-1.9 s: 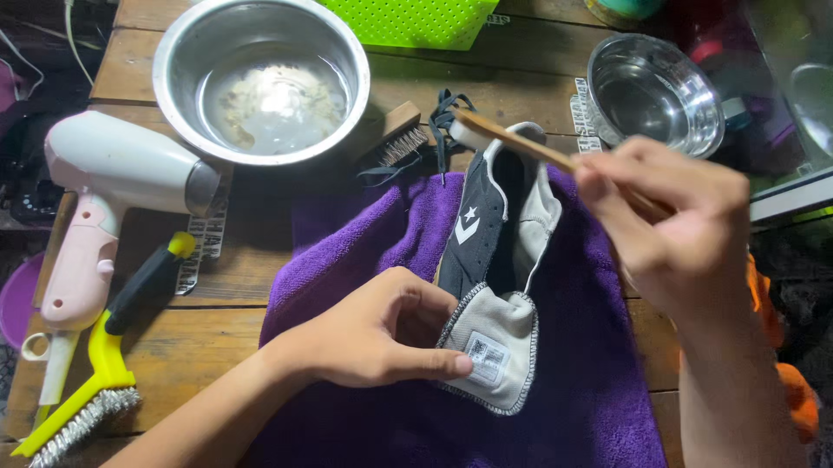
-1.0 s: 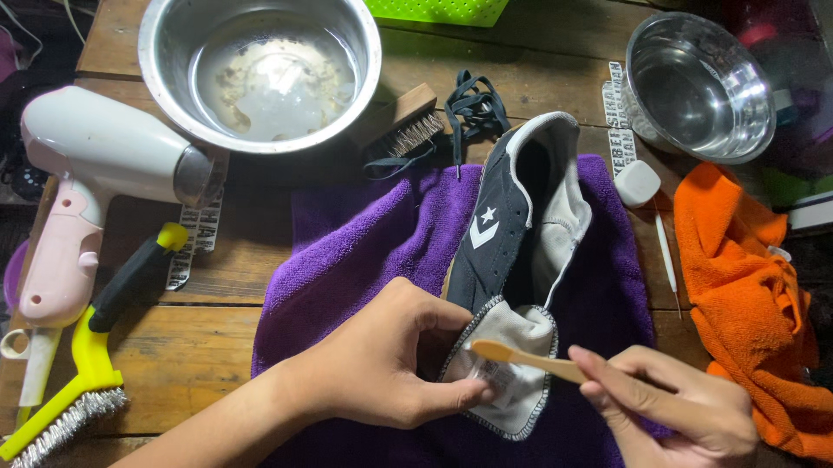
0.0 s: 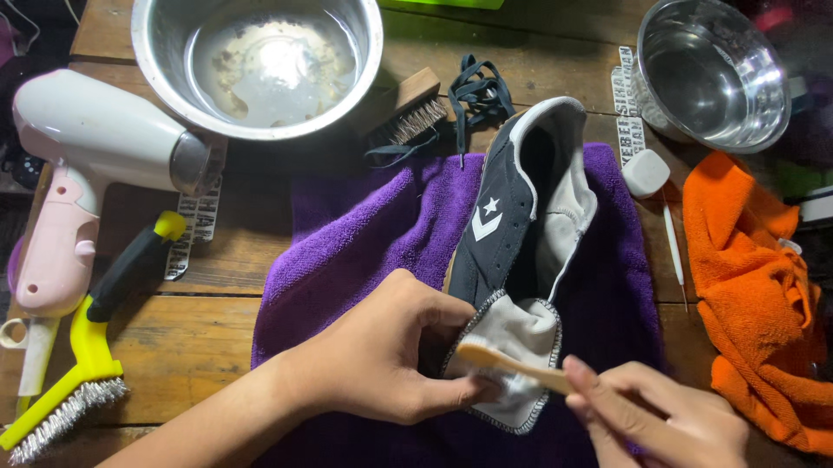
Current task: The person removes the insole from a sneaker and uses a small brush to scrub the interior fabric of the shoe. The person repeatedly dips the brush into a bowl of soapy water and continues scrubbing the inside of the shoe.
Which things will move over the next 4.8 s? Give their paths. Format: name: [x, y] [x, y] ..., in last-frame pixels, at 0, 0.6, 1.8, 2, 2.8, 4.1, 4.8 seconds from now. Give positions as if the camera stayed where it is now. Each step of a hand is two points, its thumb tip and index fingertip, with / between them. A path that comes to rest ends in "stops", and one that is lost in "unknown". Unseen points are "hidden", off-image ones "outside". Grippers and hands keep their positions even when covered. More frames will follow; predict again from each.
wooden toothbrush: [547, 376] [537, 391] [551, 377] [539, 391] [574, 349] [568, 359] [571, 377]
black Converse sneaker: [523, 244] [522, 245] [522, 248] [523, 247] [522, 246] [531, 253] [550, 286]
left hand: [498, 390]/[418, 359] [498, 399]/[423, 367] [484, 395]/[455, 386] [491, 404]/[472, 391] [493, 405]/[485, 387] [501, 412]/[466, 387] [509, 440]/[508, 394]
right hand: [567, 379]/[559, 363] [566, 389]/[548, 373] [579, 386]/[559, 364] [568, 391]/[543, 375] [594, 353]/[597, 335] [586, 365]/[585, 342] [593, 383]/[592, 376]

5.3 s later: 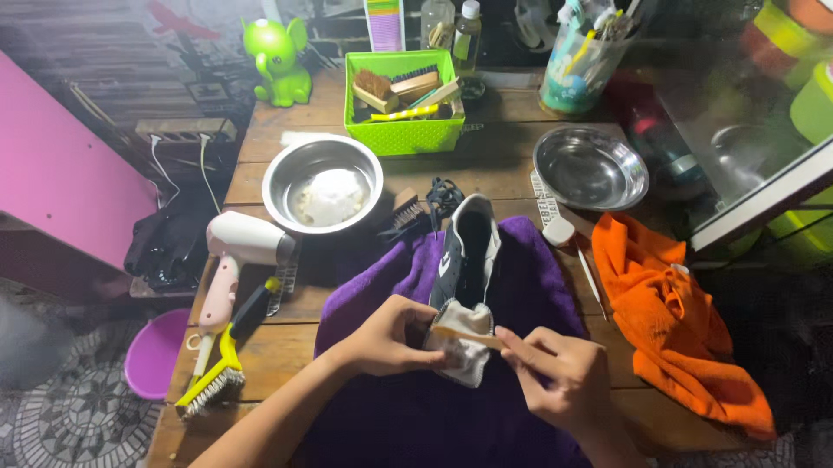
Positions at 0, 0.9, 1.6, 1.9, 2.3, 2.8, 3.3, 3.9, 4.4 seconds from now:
wooden toothbrush: [488, 341] [492, 336] [498, 328] [499, 325] [485, 343] [495, 320] [485, 342] [505, 344] [523, 344]
left hand: [453, 357]/[422, 350] [442, 358]/[450, 349] [444, 357]/[435, 350] [444, 356]/[426, 347] [444, 356]/[437, 348] [443, 355]/[436, 347] [443, 354]/[433, 345] [443, 357]/[430, 347] [443, 356]/[438, 347]
right hand: [507, 347]/[495, 332] [514, 347]/[497, 324] [522, 338]/[508, 315] [523, 336]/[510, 313] [509, 354]/[492, 330] [518, 331]/[507, 310] [504, 352]/[491, 331] [525, 357]/[515, 332] [545, 352]/[531, 329]

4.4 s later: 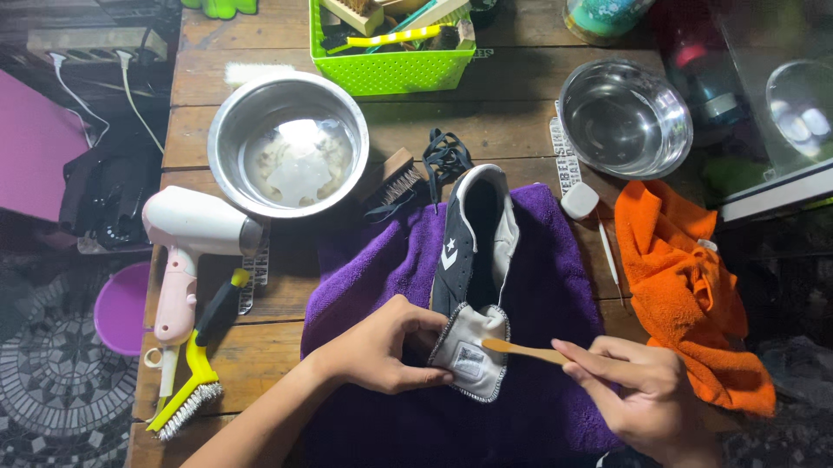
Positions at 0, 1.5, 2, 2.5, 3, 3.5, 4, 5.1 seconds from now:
wooden toothbrush: [544, 355] [516, 356] [544, 366] [530, 359] [522, 351] [501, 356] [513, 365] [563, 358]
left hand: [455, 380]/[449, 367] [459, 381]/[440, 367] [459, 384]/[442, 371] [460, 381]/[450, 368] [462, 380]/[447, 367] [462, 378]/[436, 364] [465, 383]/[454, 369] [485, 222]/[485, 226]
right hand: [568, 365]/[554, 340] [536, 372]/[526, 346] [566, 383]/[558, 353] [551, 373]/[537, 348] [542, 368]/[532, 342] [521, 370]/[510, 346] [537, 381]/[521, 354] [560, 375]/[553, 345]

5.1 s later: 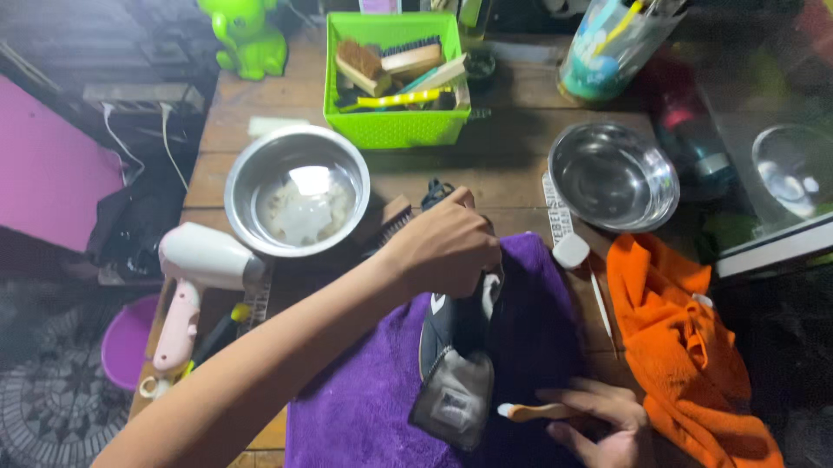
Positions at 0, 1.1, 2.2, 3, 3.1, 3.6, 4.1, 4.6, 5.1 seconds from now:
wooden toothbrush: [549, 411] [534, 412] [541, 412] [543, 409] [543, 408] [531, 408] [524, 409] stops
black Converse sneaker: [459, 319] [457, 322] [457, 327] [462, 327] [465, 326] [477, 338] [473, 327] [468, 318] [467, 319]
black insole: hidden hidden hidden hidden hidden hidden [485, 280] [280, 327] [393, 343]
left hand: [471, 269]/[471, 273] [482, 286]/[463, 289] [491, 248]/[474, 266] [449, 296]/[467, 275] [455, 295]/[475, 280] [487, 310]/[503, 296] [476, 224]/[487, 217] [230, 368]/[227, 350] [345, 384]/[368, 359]
right hand: [546, 429]/[539, 397] [537, 430]/[526, 398] [540, 427]/[533, 396] [538, 424]/[530, 397] [537, 422]/[532, 393] [518, 426]/[524, 383] [516, 420]/[518, 384] [518, 422]/[520, 389] [511, 424]/[513, 384]

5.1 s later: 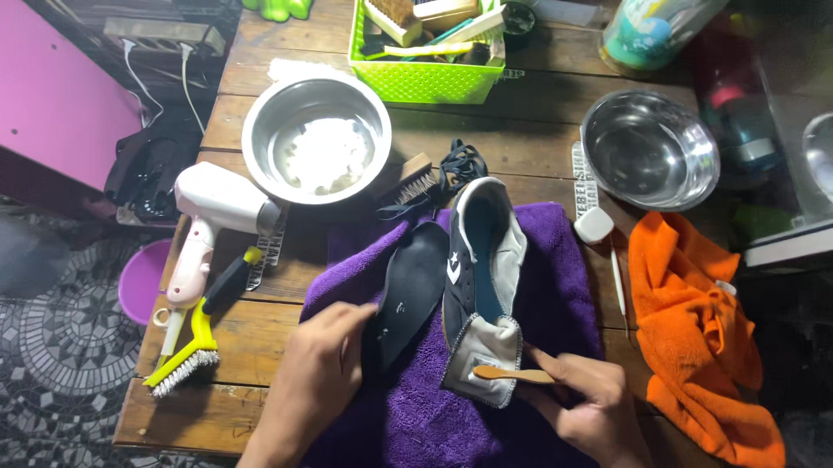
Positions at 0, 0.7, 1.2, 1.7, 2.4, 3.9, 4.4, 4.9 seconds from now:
wooden toothbrush: [528, 376] [509, 413] [540, 417] [573, 363] [571, 382] [396, 130] [383, 141] [385, 146]
left hand: [355, 331]/[380, 309] [399, 276]/[343, 265] [457, 363]/[425, 370] [452, 375]/[436, 387] [455, 382]/[431, 392] [424, 373]/[415, 375] [433, 359]/[460, 360] [413, 370]/[406, 371]
right hand: [516, 389]/[523, 350] [548, 405]/[516, 358] [530, 441]/[536, 373] [589, 370]/[584, 359] [578, 384]/[578, 376] [427, 145]/[438, 162] [401, 151]/[408, 153] [409, 155]/[400, 151]

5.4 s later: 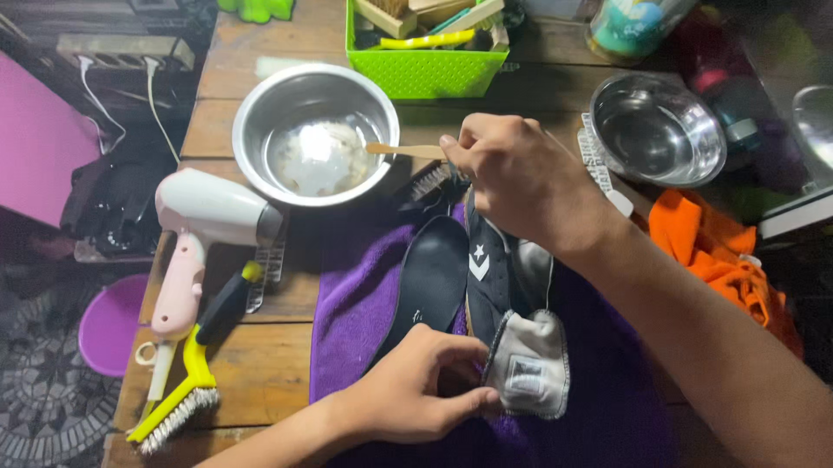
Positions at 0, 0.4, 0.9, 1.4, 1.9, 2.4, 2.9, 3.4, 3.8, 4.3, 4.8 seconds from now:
wooden toothbrush: [429, 152] [540, 180] [651, 370] [614, 391] [572, 370] [579, 369] [575, 365] [583, 367] [585, 361] [591, 347] [562, 365]
left hand: [500, 396]/[465, 393] [502, 400]/[477, 404] [508, 396]/[501, 397] [504, 395]/[509, 373] [500, 397]/[511, 386] [505, 405]/[511, 389] [500, 401]/[508, 385] [503, 397]/[514, 379] [505, 395]/[511, 382] [501, 395]/[510, 386] [501, 396]/[505, 387]
right hand: [479, 165]/[443, 149] [568, 206]/[552, 190] [667, 381]/[668, 369] [626, 407]/[625, 383] [588, 384]/[584, 364] [597, 381]/[593, 370] [591, 373]/[597, 374] [596, 376]/[600, 368] [594, 369]/[601, 361] [599, 352]/[609, 340] [569, 363]/[585, 358]

